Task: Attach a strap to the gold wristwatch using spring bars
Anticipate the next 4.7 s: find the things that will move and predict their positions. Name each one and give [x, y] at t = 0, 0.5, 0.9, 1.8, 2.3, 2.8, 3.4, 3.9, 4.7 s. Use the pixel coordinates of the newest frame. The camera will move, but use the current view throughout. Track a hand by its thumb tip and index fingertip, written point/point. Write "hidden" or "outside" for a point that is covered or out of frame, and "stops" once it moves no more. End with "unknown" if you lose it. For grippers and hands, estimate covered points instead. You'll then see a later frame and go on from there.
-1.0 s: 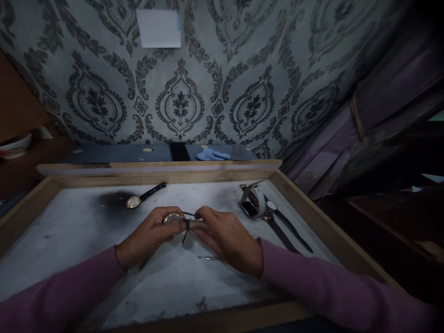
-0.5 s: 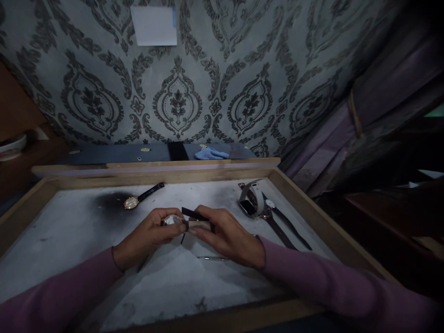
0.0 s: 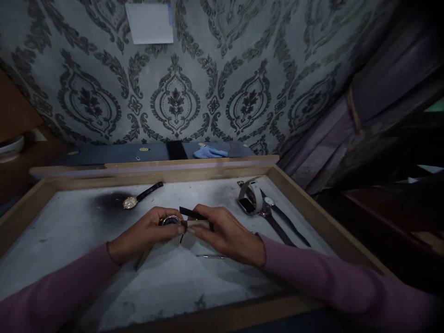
silver watch with tan strap: [171, 222] [173, 225] [181, 224] [197, 230] [247, 217] [253, 218] [237, 211] stops
loose black watch strap: [192, 214] [196, 212] [202, 207] [215, 229] [255, 229] [266, 234] [190, 219] [188, 218] [187, 216]
gold watch with black half strap: [131, 202] [131, 202] [131, 202] [131, 202] [131, 202] [131, 202] [131, 202] [130, 201] [111, 214]
left hand: [187, 228]/[183, 232] [182, 228]/[182, 229] [172, 232]/[176, 228] [172, 204]/[158, 204] [233, 185]/[221, 181] [199, 200]/[195, 196] [155, 300]/[163, 314] [128, 208]/[133, 202] [115, 216]/[114, 210]
right hand: [190, 230]/[196, 231] [189, 227]/[192, 228] [197, 220]/[198, 222] [224, 242]/[223, 237] [265, 243]/[262, 239] [279, 241]/[272, 248] [201, 229]/[202, 227] [203, 239]/[200, 243] [201, 236]/[201, 245]

